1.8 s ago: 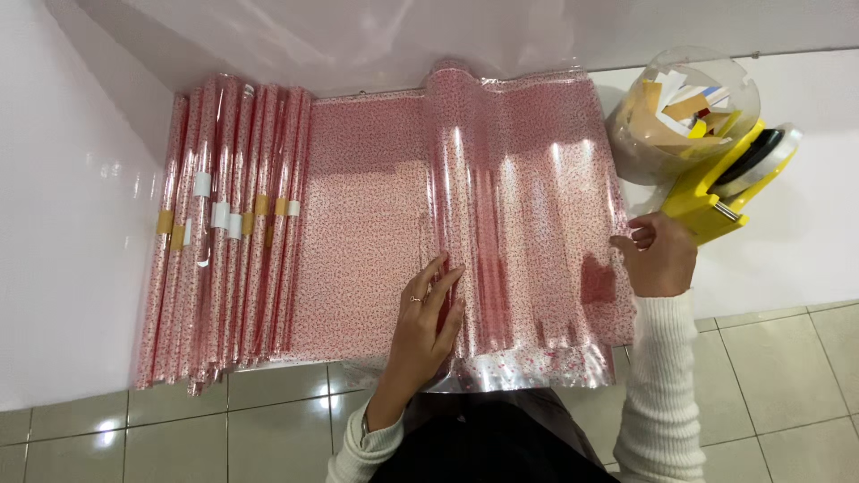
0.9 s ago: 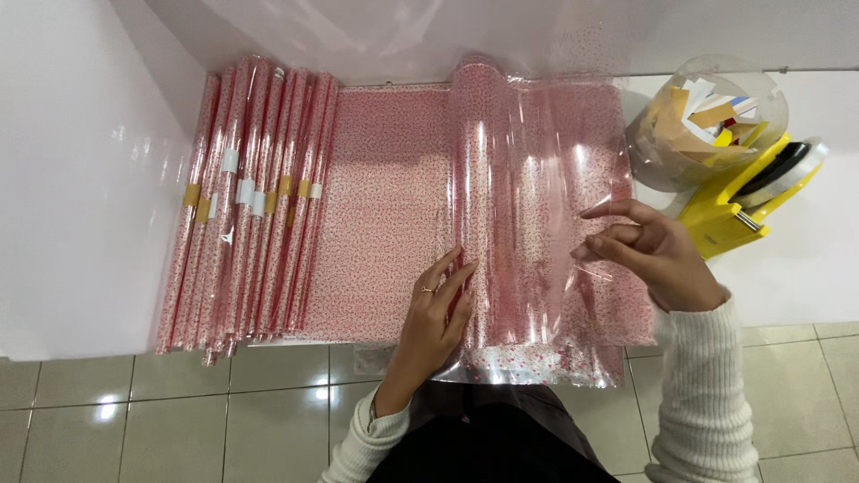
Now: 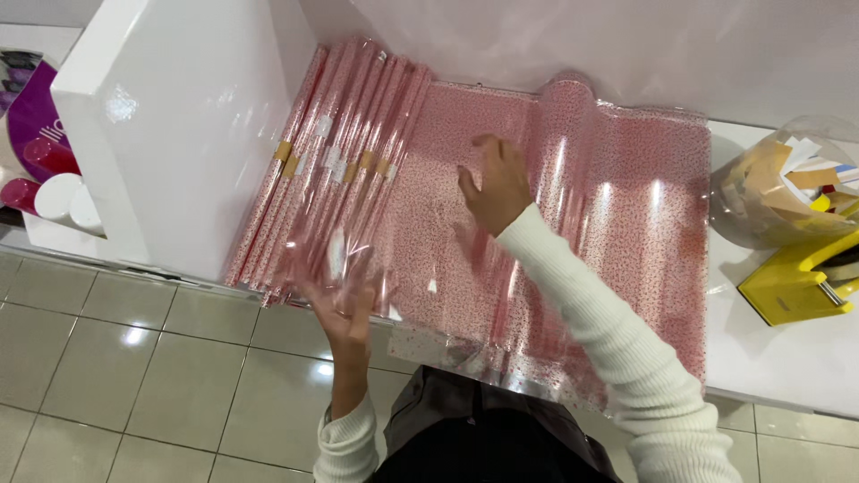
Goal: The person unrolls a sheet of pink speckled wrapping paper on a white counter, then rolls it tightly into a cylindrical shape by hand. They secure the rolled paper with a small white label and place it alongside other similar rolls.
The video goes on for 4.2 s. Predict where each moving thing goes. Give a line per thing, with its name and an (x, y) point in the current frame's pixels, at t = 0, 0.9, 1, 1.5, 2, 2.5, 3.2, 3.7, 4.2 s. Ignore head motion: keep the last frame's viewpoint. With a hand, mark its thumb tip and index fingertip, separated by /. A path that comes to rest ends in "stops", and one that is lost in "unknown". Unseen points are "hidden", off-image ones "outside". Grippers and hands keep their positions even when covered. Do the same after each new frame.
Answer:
pink speckled transparent wrapping sheet: (409, 221) (406, 204) (410, 204) (433, 195) (518, 203) (555, 228) (541, 254) (569, 253) (564, 249)
left hand: (373, 295)/(296, 251) (379, 261)/(384, 239) (373, 253)/(383, 231) (369, 248)/(364, 226) (367, 285)/(379, 216) (434, 286)/(454, 281) (420, 225)/(421, 219) (437, 249)/(423, 169) (419, 152)/(419, 139)
right hand: (458, 169)/(470, 142) (470, 170)/(497, 152) (474, 166)/(501, 157) (493, 166)/(502, 141) (626, 166)/(625, 146) (618, 285)/(626, 286) (676, 179)/(671, 184) (711, 169)/(722, 167) (749, 151)/(753, 145)

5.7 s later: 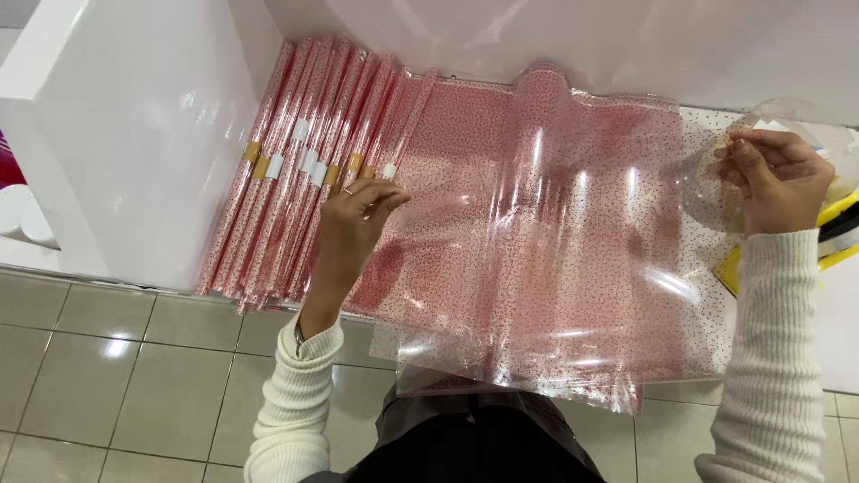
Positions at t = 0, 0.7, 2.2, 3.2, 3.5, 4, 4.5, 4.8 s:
pink speckled transparent wrapping sheet: (550, 241) (550, 244) (365, 155) (479, 228) (482, 224) (520, 218) (524, 207) (526, 207)
left hand: (406, 203)/(400, 190) (401, 191)/(372, 144) (340, 267)/(331, 235) (331, 266)/(322, 199) (335, 195)/(338, 185) (372, 188)/(369, 179) (365, 213)/(367, 176) (354, 214)/(356, 174)
right hand: (733, 139)/(737, 135) (750, 138)/(758, 135) (465, 309)/(463, 310) (609, 195)/(613, 205) (612, 197)/(618, 185) (665, 200)/(682, 179) (706, 175)/(708, 168) (708, 178)/(716, 167)

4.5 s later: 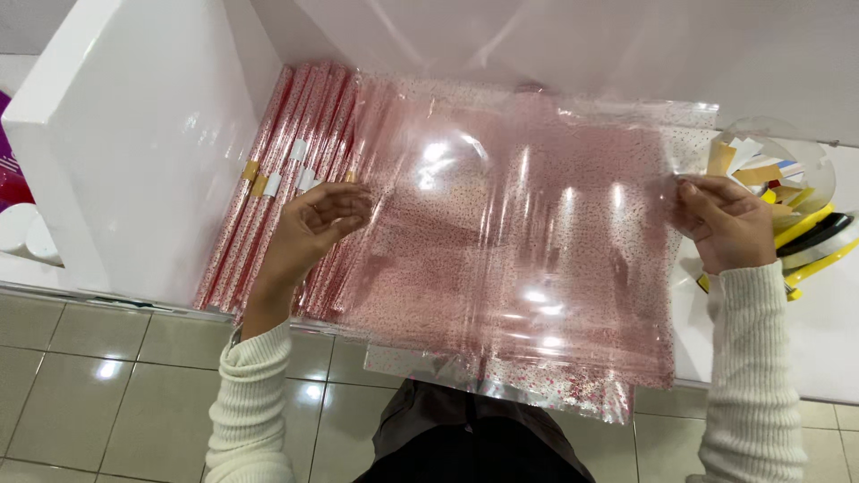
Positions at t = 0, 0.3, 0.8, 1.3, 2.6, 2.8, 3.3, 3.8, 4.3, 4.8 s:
left hand: (360, 228)/(361, 193) (349, 229)/(351, 191) (350, 214)/(350, 197) (348, 234)/(343, 200) (478, 315)/(461, 250) (531, 363)/(534, 299) (523, 334)/(519, 323) (499, 335)/(508, 324) (506, 338)/(506, 334) (497, 323)/(494, 319)
right hand: (685, 190)/(687, 183) (687, 193)/(694, 182) (696, 194)/(696, 186) (696, 203)/(698, 185) (684, 181)/(685, 166) (679, 172)/(685, 160) (684, 169)/(688, 158) (676, 179)/(684, 171) (501, 333)/(503, 293) (659, 296)/(682, 274)

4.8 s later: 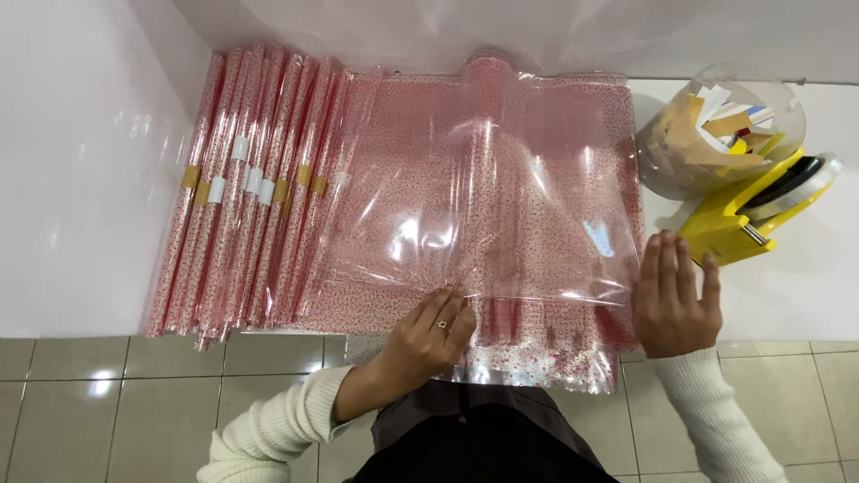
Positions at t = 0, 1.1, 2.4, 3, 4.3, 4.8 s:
pink speckled transparent wrapping sheet: (476, 201) (455, 209) (488, 189) (485, 196) (478, 213) (479, 220)
left hand: (470, 312)/(467, 308) (354, 288)/(356, 275) (469, 304)/(481, 292) (470, 301)/(477, 289) (431, 281)/(434, 282) (395, 290)/(400, 282)
right hand: (634, 263)/(655, 238) (488, 302)/(478, 284) (635, 302)/(623, 280) (507, 289)/(505, 283) (606, 276)/(615, 261) (557, 288)/(555, 280)

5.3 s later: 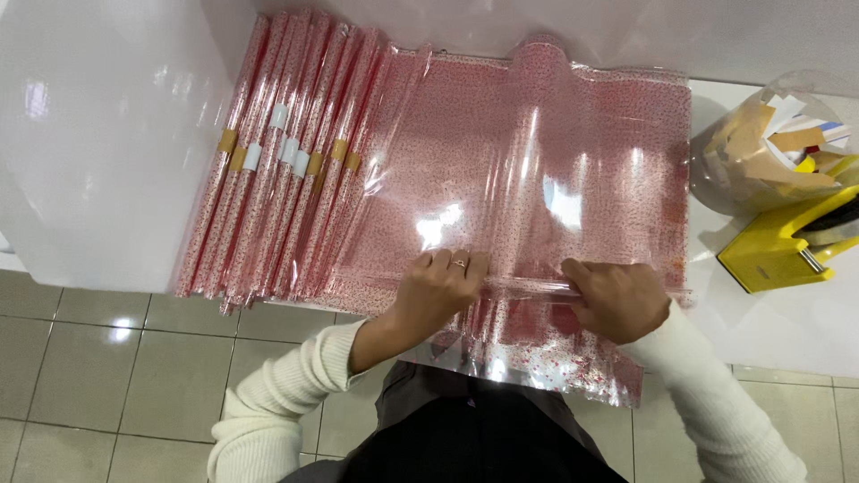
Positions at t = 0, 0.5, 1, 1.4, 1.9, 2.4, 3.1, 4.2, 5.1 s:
pink speckled transparent wrapping sheet: (517, 221) (517, 233) (518, 243) (516, 250) (514, 258) (516, 258) (515, 257) (517, 275) (527, 272)
left hand: (470, 259)/(468, 264) (489, 273)/(485, 283) (484, 293)/(483, 291) (487, 308)/(483, 306) (485, 287)/(480, 295) (485, 287)/(479, 296) (481, 291)/(474, 303) (494, 289)/(486, 298) (490, 285)/(496, 287)
right hand: (572, 297)/(581, 287) (550, 322)/(555, 306) (548, 300)/(557, 307) (548, 308)/(560, 306) (645, 261)/(650, 267) (659, 259)/(659, 249) (655, 255)/(654, 253) (547, 310)/(559, 319) (569, 289)/(575, 303)

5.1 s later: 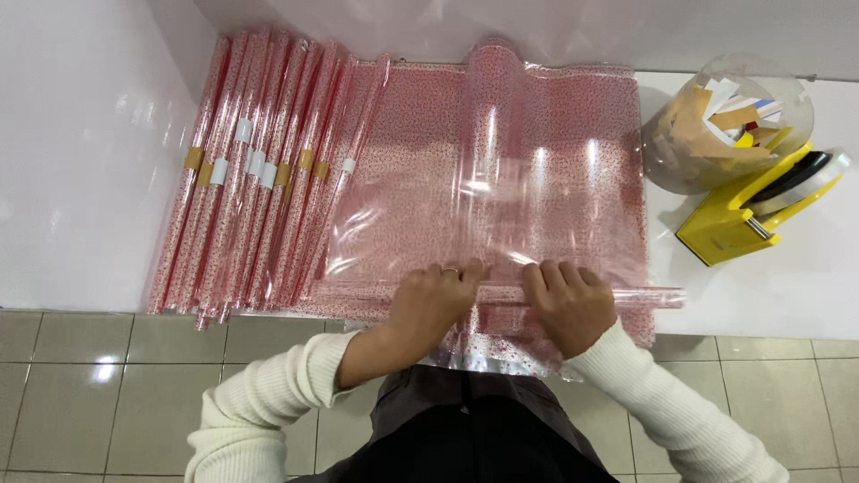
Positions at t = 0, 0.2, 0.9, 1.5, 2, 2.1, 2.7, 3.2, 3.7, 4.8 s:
pink speckled transparent wrapping sheet: (494, 262) (493, 265) (493, 269) (496, 282) (495, 291) (495, 293) (493, 293) (491, 289) stops
left hand: (458, 277)/(464, 278) (474, 271)/(464, 268) (457, 269)/(459, 267) (458, 281)/(466, 276) (453, 278)/(455, 285) (458, 271)/(459, 275) (459, 272)/(460, 267) (453, 273)/(454, 276) (478, 281)/(449, 268) (476, 303)/(456, 262)
right hand: (536, 275)/(543, 289) (536, 298)/(540, 291) (531, 283)/(538, 287) (528, 281)/(535, 293) (531, 278)/(536, 287) (536, 281)/(542, 291) (532, 275)/(536, 285) (530, 266)/(537, 275) (534, 279)/(546, 277) (544, 307)/(541, 278)

